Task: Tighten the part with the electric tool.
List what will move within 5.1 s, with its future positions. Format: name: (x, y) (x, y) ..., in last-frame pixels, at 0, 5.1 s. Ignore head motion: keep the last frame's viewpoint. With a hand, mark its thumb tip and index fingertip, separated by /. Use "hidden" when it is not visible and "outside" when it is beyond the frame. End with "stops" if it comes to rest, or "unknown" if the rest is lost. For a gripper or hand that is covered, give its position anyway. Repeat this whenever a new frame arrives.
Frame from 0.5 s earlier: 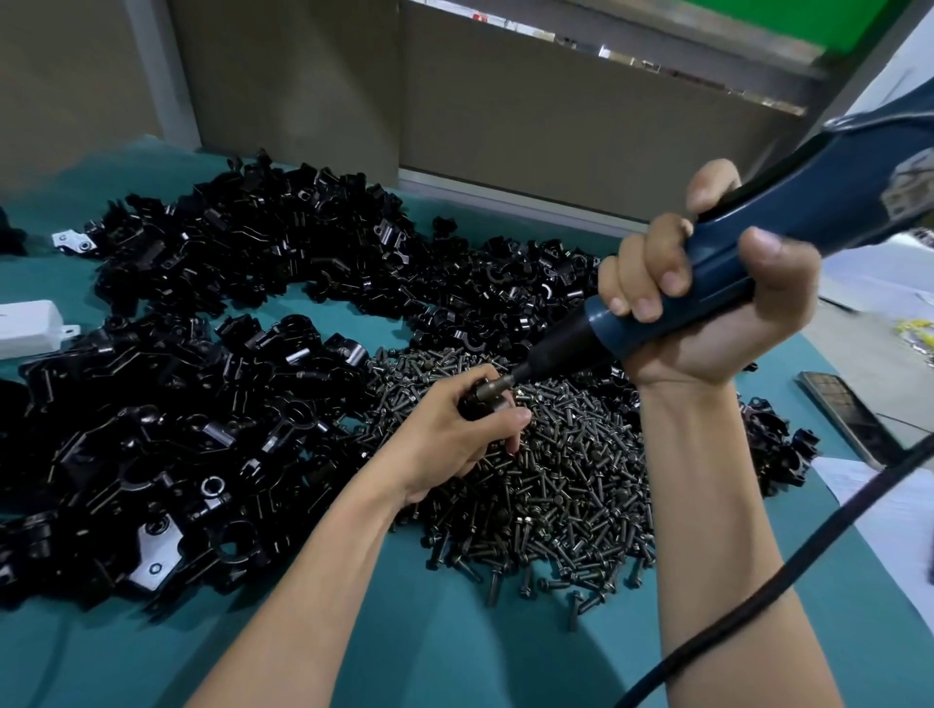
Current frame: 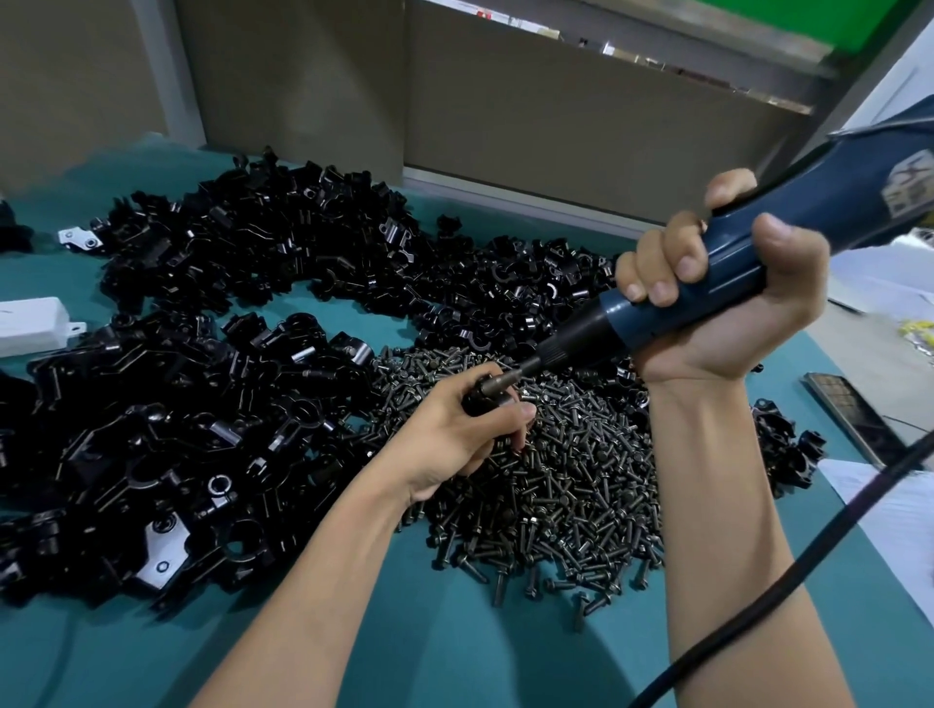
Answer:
left hand: (530, 411)/(515, 416) (530, 428)/(518, 375)

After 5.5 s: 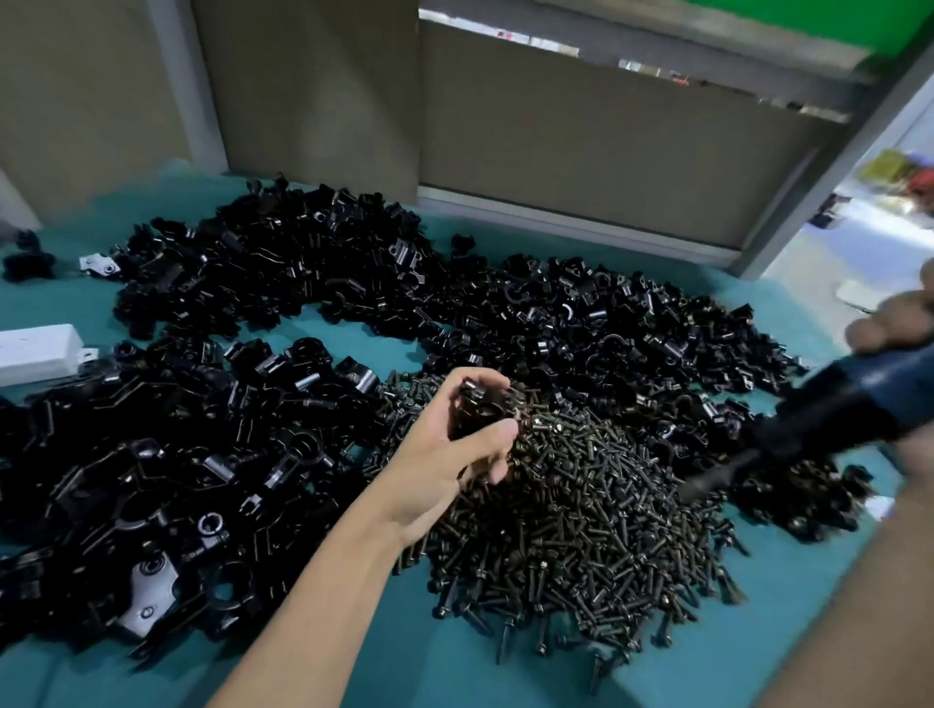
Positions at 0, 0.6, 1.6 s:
blue electric screwdriver: hidden (806, 566) (821, 625)
black metal clamp with screws: (480, 410) (470, 398) (897, 540)
left hand: (521, 434)/(514, 393) (472, 379)/(494, 364) (441, 358)/(465, 343)

